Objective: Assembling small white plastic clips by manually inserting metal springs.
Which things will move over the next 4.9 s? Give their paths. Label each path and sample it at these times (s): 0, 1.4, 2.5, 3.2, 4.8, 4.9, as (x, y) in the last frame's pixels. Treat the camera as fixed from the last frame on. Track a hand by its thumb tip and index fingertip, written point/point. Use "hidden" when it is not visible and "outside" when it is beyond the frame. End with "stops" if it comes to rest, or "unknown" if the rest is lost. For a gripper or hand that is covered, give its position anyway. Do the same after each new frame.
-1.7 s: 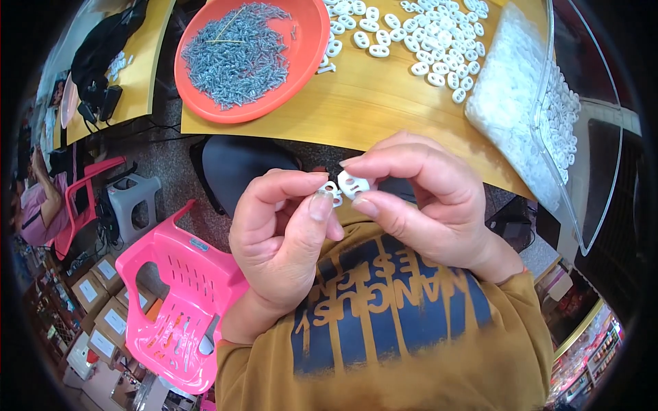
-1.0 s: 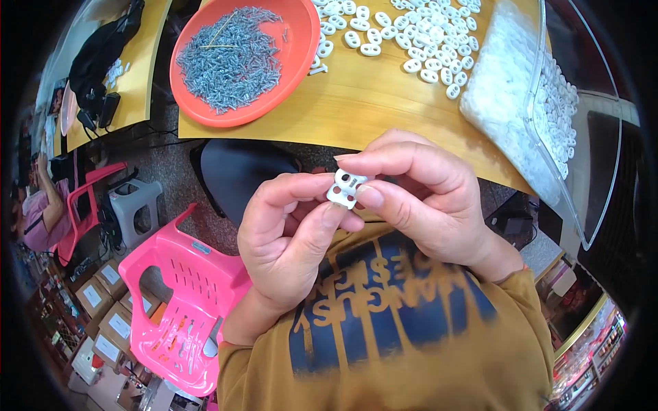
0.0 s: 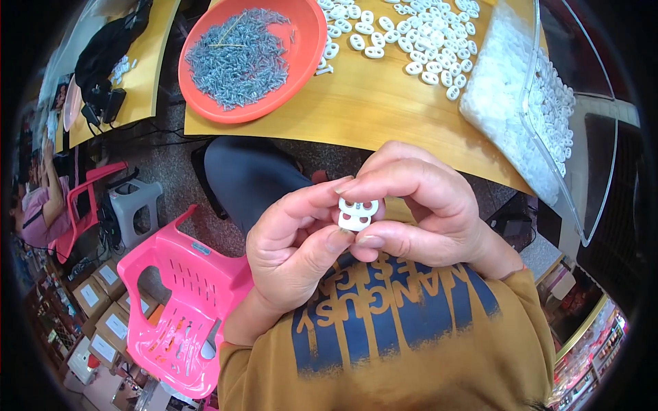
white plastic clip insert: (354, 220) (358, 219) (347, 149) hidden hidden hidden
white oval two-hole clip shell: (359, 206) (359, 214) (347, 144) hidden hidden hidden
left hand: (343, 232)/(345, 178) (351, 229)/(346, 202) (329, 154)/(335, 137) unknown
right hand: (363, 245)/(347, 192) (375, 233)/(355, 204) (351, 158)/(340, 132) (328, 128)/(322, 110) (294, 117)/(291, 114) (298, 117)/(294, 114)

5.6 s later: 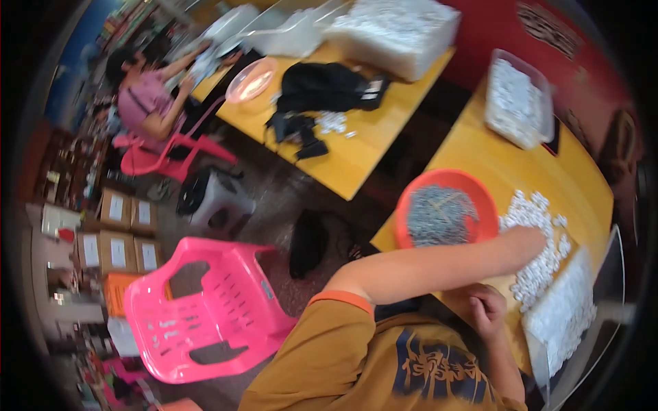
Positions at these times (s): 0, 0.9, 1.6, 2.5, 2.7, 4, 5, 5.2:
white plastic clip insert: hidden hidden (465, 330) (482, 328) (482, 329) (484, 324) (494, 322) (491, 326)
left hand: (526, 253)/(523, 254) (459, 334)/(456, 329) (461, 329)/(461, 320) (477, 295)/(488, 284) (458, 282)/(465, 274) (464, 236)/(465, 234) (477, 334)/(482, 316) (474, 337)/(478, 320)
right hand: (473, 300)/(472, 296) (468, 328)/(463, 325) (467, 334)/(463, 327) (483, 333)/(487, 327) (485, 332)/(488, 326) (486, 328)/(489, 322) (500, 328)/(499, 319) (496, 333)/(496, 324)

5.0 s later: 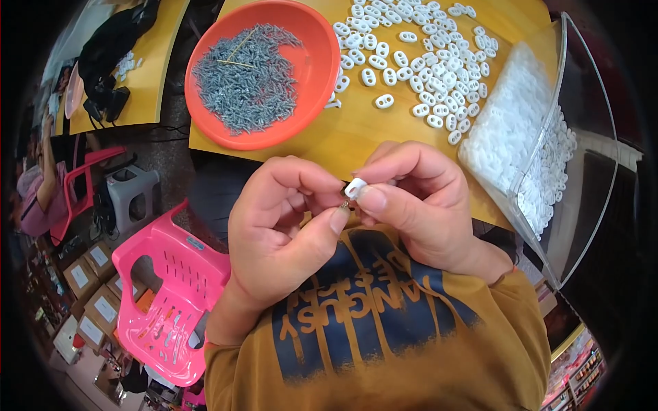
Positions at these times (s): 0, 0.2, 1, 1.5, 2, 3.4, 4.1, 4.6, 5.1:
white plastic clip insert: (356, 189) (353, 199) (351, 199) (349, 197) (347, 203) (349, 205) (335, 198) (336, 183) (332, 195)
small metal spring: (345, 206) (344, 211) (344, 211) (344, 209) (345, 211) (352, 219) (340, 210) hidden hidden
white oval two-hole clip shell: (383, 101) (383, 101) (383, 101) (383, 101) (383, 101) (383, 101) (387, 102) (391, 119) (395, 135)
left hand: (341, 217)/(330, 183) (340, 225)/(324, 192) (339, 225)/(323, 191) (340, 223)/(326, 193) (343, 221)/(324, 195) (331, 210)/(331, 189) (331, 202)/(338, 184) (333, 189)/(339, 177) (328, 200)/(339, 187)
right hand: (378, 197)/(364, 178) (375, 209)/(362, 190) (372, 208)/(354, 186) (371, 205)/(351, 185) (368, 215)/(354, 196) (369, 208)/(353, 187) (395, 125)/(392, 110) (389, 107)/(387, 99) (379, 120)/(376, 101)

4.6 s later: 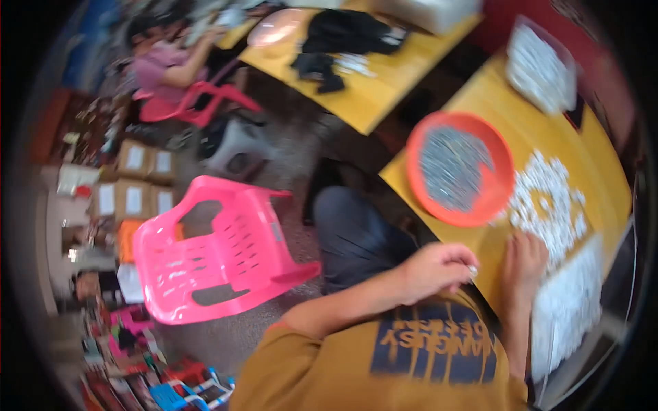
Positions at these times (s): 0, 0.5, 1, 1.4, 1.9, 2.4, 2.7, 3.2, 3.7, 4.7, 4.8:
white plastic clip insert: (472, 270) (465, 276) (470, 279) (463, 266) (483, 277) (486, 273) (486, 275) (486, 276) (486, 278) (482, 285) (481, 285)
small metal spring: hidden hidden hidden (470, 267) (489, 277) (493, 273) (492, 274) hidden hidden hidden hidden
white oval two-hole clip shell: (516, 252) (510, 263) (504, 273) (502, 255) (506, 268) (508, 266) (506, 270) (503, 275) (503, 277) (498, 278) (498, 279)
left hand: (470, 273)/(474, 268) (463, 278)/(471, 274) (469, 282)/(473, 277) (461, 265)/(464, 254) (484, 275)/(481, 262) (484, 276)/(483, 261) (485, 277)/(483, 262) (484, 280)/(484, 263) (485, 284)/(484, 265) (475, 289)/(485, 263) (477, 289)/(486, 262)
right hand: (516, 242)/(519, 236) (511, 248)/(515, 235) (512, 270)/(508, 260) (514, 256)/(504, 247) (520, 268)/(503, 252) (512, 276)/(505, 254) (504, 279)/(506, 257) (497, 286)/(508, 265) (501, 287)/(504, 269) (499, 284)/(495, 271) (498, 288)/(496, 272)

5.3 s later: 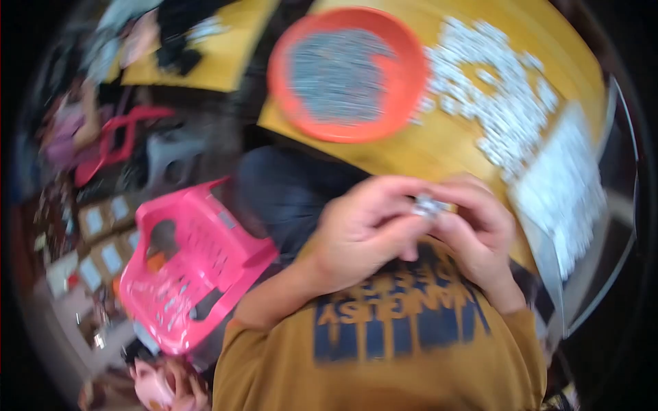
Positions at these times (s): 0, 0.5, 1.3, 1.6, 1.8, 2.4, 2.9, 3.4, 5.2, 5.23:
white plastic clip insert: (425, 210) (439, 198) (422, 264) (434, 254) (439, 250) (440, 247) (463, 244) (477, 242) (427, 241) (430, 239)
white oval two-hole clip shell: (432, 203) (448, 183) (434, 253) (448, 243) (443, 238) (444, 236) (464, 242) (477, 246) (430, 242) (433, 241)
left hand: (419, 217)/(423, 188) (427, 209)/(437, 182) (403, 270)/(414, 227) (415, 261)/(424, 220) (416, 258)/(423, 219) (419, 254)/(425, 214) (452, 222)/(458, 208) (479, 244)/(484, 233) (428, 236)/(431, 234) (430, 235)/(433, 233)
right hand: (439, 218)/(432, 191) (455, 205)/(449, 172) (423, 282)/(427, 232) (436, 271)/(444, 222) (442, 262)/(444, 215) (442, 264)/(444, 212) (465, 271)/(479, 238) unknown

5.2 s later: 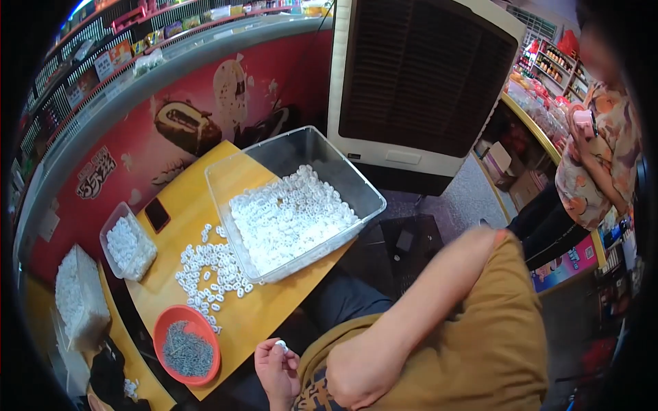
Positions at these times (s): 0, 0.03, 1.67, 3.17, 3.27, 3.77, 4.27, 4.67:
white plastic clip insert: (281, 346) (280, 344) hidden (288, 325) (284, 331) (285, 339) (281, 335) (287, 337)
white oval two-hole clip shell: (283, 344) (282, 342) hidden (284, 320) (278, 324) (277, 330) (279, 330) (285, 333)
left hand: (276, 345)/(277, 343) (276, 344)/(277, 341) (293, 361)/(291, 355) (281, 330)/(277, 315) (279, 336)/(273, 318) (286, 347)/(269, 325) (282, 344)/(269, 323) (290, 347)/(276, 327)
right hand: (361, 397)/(367, 386) (352, 390)/(357, 381) (210, 404)/(194, 396) (292, 320)/(283, 316) (287, 325)/(277, 319) (287, 329)/(275, 327) (288, 339)/(270, 325) (293, 341)/(273, 328)

